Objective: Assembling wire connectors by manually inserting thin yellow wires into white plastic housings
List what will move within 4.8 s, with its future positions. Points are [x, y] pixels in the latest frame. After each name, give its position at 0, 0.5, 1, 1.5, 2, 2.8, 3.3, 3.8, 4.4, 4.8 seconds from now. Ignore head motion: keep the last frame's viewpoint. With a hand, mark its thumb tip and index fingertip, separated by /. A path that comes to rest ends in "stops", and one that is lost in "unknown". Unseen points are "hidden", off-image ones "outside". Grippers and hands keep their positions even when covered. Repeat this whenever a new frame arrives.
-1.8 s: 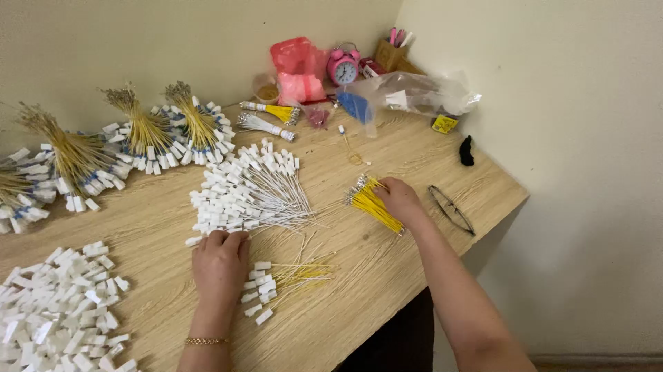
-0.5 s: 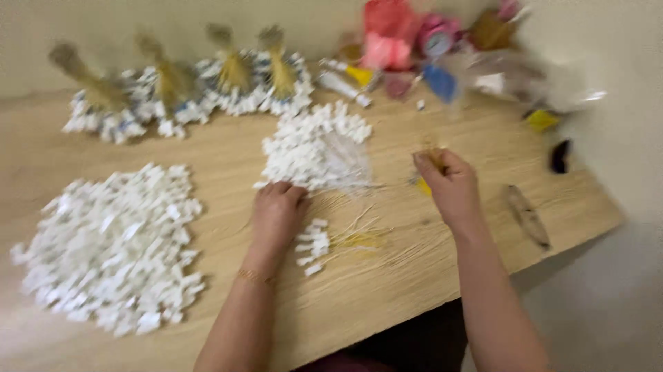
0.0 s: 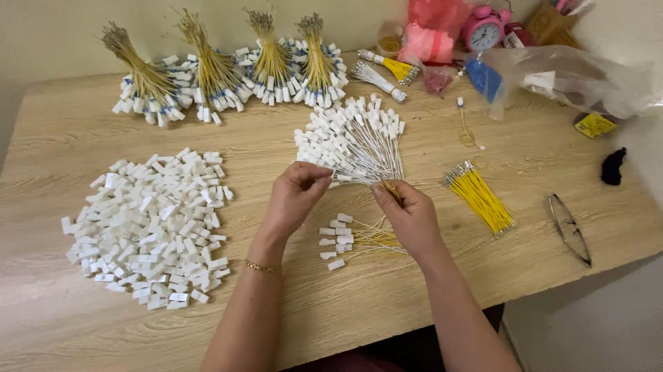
small bunch of yellow wires: [392, 190] [384, 194] [374, 194] [372, 194] [374, 195] [361, 208] [382, 193] [374, 194] [383, 201] [383, 202]
white connector with white wire: [329, 174] [342, 189] [344, 194] [347, 192] [348, 193] [342, 212] [346, 221] stops
white connector with white wire: hidden hidden hidden hidden hidden hidden [304, 182] [317, 183] [337, 194] [338, 196]
left hand: [330, 183]/[334, 173] [335, 187]/[338, 175] [336, 187]/[339, 176] [337, 184]/[341, 175] [339, 187]/[340, 180] [305, 187]/[304, 177] [292, 183]/[291, 179] [313, 191]/[320, 181] [338, 198]/[339, 184] [341, 199]/[343, 184]
right hand: [376, 191]/[373, 192] [370, 197]/[371, 194] [359, 201]/[365, 196] [359, 201]/[363, 198] [365, 198]/[366, 197] [364, 217]/[357, 212] [372, 195]/[364, 197] [365, 195]/[364, 196] [365, 201]/[367, 197] [364, 201]/[367, 199]

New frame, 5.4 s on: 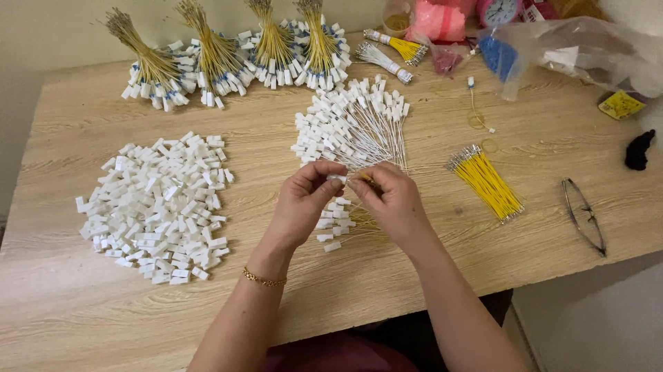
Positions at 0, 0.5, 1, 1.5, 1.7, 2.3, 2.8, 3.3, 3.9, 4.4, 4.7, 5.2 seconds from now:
small bunch of yellow wires: [370, 180] [365, 180] [361, 176] [391, 167] [383, 163] [369, 167] [362, 171] [379, 173] [369, 175] [368, 176] [365, 176] [370, 179]
white connector with white wire: [337, 179] [342, 184] [341, 183] [328, 205] [328, 205] [328, 205] hidden hidden hidden hidden hidden hidden
white connector with white wire: hidden hidden hidden [326, 172] [326, 172] [334, 170] [347, 174] [346, 175] [345, 175] [344, 179] stops
left hand: [339, 181]/[342, 167] [344, 185]/[347, 173] [339, 182]/[341, 173] [323, 189]/[330, 181] [318, 177]/[322, 167] [334, 177]/[339, 167] [352, 176]/[354, 172] [342, 176]/[344, 166] [339, 172]/[341, 171] [336, 164]/[341, 175] stops
right hand: [353, 181]/[354, 179] [355, 183]/[358, 185] [352, 179]/[353, 186] [383, 163]/[372, 162] [376, 168]/[373, 164] [368, 174]/[364, 177] [362, 179]/[361, 182] [366, 181]/[368, 180] [366, 181]/[369, 179] [367, 182]/[371, 179] [362, 183]/[368, 179] [363, 186]/[364, 183]

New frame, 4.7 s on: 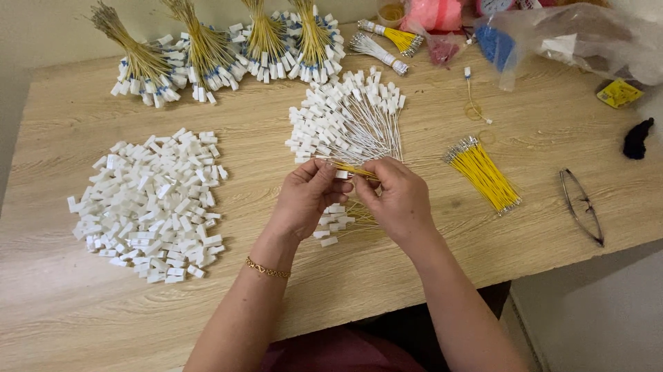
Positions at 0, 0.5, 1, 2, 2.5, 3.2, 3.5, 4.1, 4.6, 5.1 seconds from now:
small bunch of yellow wires: [359, 170] [365, 174] [353, 173] [361, 179] [381, 167] [372, 172] [375, 170] [381, 174] [376, 176] [366, 173]
white connector with white wire: [341, 175] [341, 177] [344, 180] [342, 195] [342, 195] hidden hidden hidden hidden hidden
white connector with white wire: hidden hidden hidden hidden [341, 144] [340, 158] [343, 167] [343, 168] [348, 174] [350, 177]
left hand: [335, 161]/[334, 173] [335, 161]/[336, 172] [340, 166]/[338, 177] [336, 146]/[340, 135] [342, 151]/[344, 142] [338, 159]/[342, 155] [343, 165]/[348, 162] [338, 165]/[341, 160] [341, 170]/[345, 165] [344, 172]/[348, 169]
right hand: [356, 178]/[362, 174] [358, 181]/[359, 178] [356, 184]/[357, 182] [364, 185]/[360, 186] [377, 174]/[379, 173] [372, 176]/[368, 173] [371, 168]/[368, 172] [363, 176]/[363, 173] [362, 179]/[361, 180] [363, 178]/[362, 183]

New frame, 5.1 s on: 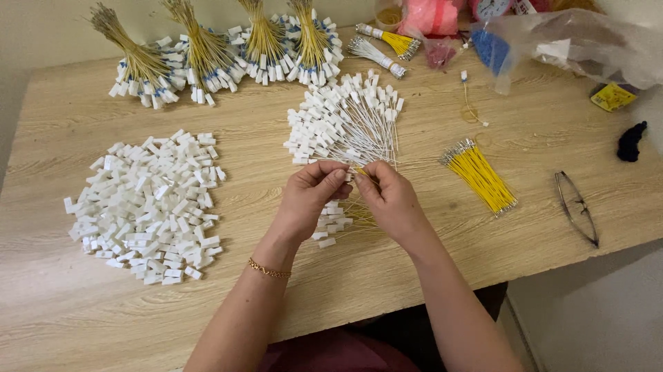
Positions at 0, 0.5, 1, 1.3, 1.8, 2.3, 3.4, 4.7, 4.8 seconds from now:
small bunch of yellow wires: [363, 173] [362, 174] [423, 173] [422, 175] [418, 156] [431, 174] [382, 176] [369, 179] [369, 179]
white connector with white wire: [347, 177] [343, 176] [326, 190] [322, 189] [316, 188] [316, 188] [316, 188] hidden hidden
white connector with white wire: hidden hidden [316, 172] [316, 172] [316, 172] [316, 172] [315, 169] [338, 182] [338, 181]
left hand: [341, 172]/[345, 168] [338, 176]/[340, 171] [330, 186]/[332, 183] [343, 190]/[341, 183] [382, 217]/[384, 210] [370, 214]/[371, 212] [317, 178]/[312, 168] [331, 181]/[333, 172] [331, 183]/[332, 174]
right hand: [360, 178]/[359, 183] [359, 171]/[355, 182] [430, 147]/[420, 147] [429, 142]/[419, 144] [423, 142]/[410, 143] [444, 139]/[435, 139] [367, 172]/[368, 177] [355, 182]/[359, 182] [356, 181]/[358, 183]

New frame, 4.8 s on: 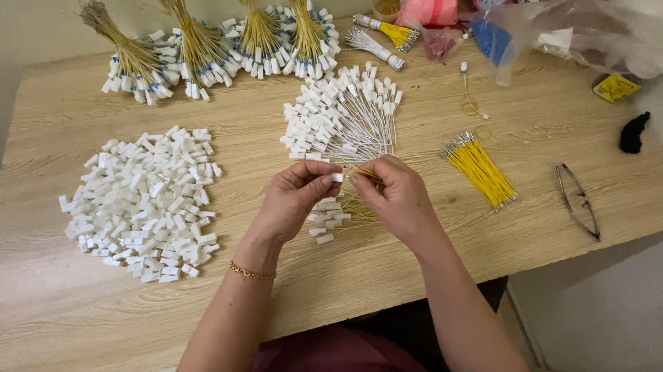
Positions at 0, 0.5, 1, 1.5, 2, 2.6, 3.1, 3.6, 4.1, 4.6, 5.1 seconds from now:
small bunch of yellow wires: [368, 175] [363, 176] [356, 180] [368, 178] [394, 167] [374, 174] [372, 176] [372, 176] [370, 175] [369, 178] [364, 177]
white connector with white wire: hidden hidden hidden hidden [356, 151] [359, 165] [350, 166] [337, 168] [335, 171] [341, 174] [343, 176]
left hand: [329, 179]/[331, 170] [334, 179]/[334, 173] [336, 184]/[336, 176] [350, 153]/[348, 148] [354, 152]/[357, 149] [357, 169]/[358, 162] [349, 170]/[350, 158] [332, 170]/[331, 155] [326, 171]/[325, 156] [332, 172]/[331, 155] [334, 173]/[332, 158]
right hand: [354, 178]/[356, 179] [356, 177]/[360, 180] [350, 188]/[353, 187] [367, 188]/[364, 184] [387, 168]/[385, 168] [361, 172]/[358, 175] [355, 175]/[355, 172] [360, 176]/[360, 173] [362, 173]/[363, 171] [356, 177]/[356, 172] [358, 178]/[357, 175]

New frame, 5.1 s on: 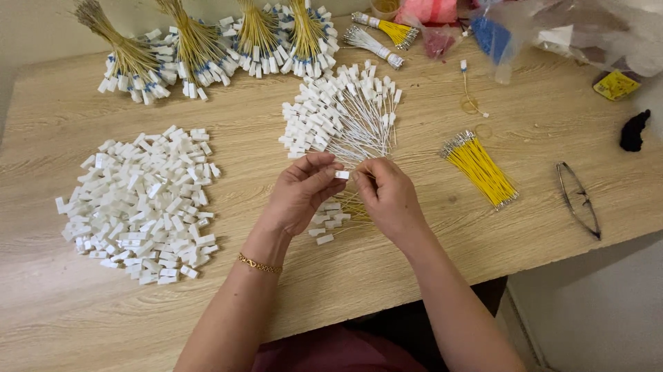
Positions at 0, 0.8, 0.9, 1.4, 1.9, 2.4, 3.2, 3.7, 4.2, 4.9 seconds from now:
small bunch of yellow wires: [364, 176] [354, 189] [356, 186] [362, 179] [363, 173] [363, 173] [358, 176] [354, 179] hidden hidden
white connector with white wire: [342, 175] [317, 185] hidden hidden hidden hidden hidden hidden hidden hidden
white connector with white wire: hidden [321, 164] [321, 164] [322, 163] [328, 163] [331, 168] [339, 173] [341, 180] hidden hidden
white connector with white wire: hidden hidden hidden hidden [398, 122] [398, 122] [398, 122] [398, 122] [396, 118] [401, 108]
left hand: [333, 172]/[331, 157] [318, 171]/[319, 160] [323, 172]/[321, 158] [320, 169]/[321, 165] [328, 165]/[332, 159] [328, 165]/[331, 155] [334, 169]/[334, 159] [339, 175]/[339, 167] [336, 183]/[340, 178] [351, 165]/[356, 161]
right hand: [357, 176]/[357, 174] [349, 196]/[347, 196] [350, 188]/[348, 188] [356, 177]/[356, 178] [356, 174]/[353, 172] [355, 173]/[354, 171] [354, 175]/[354, 176] [352, 180]/[352, 181] [387, 133]/[393, 146] [394, 124]/[394, 133]

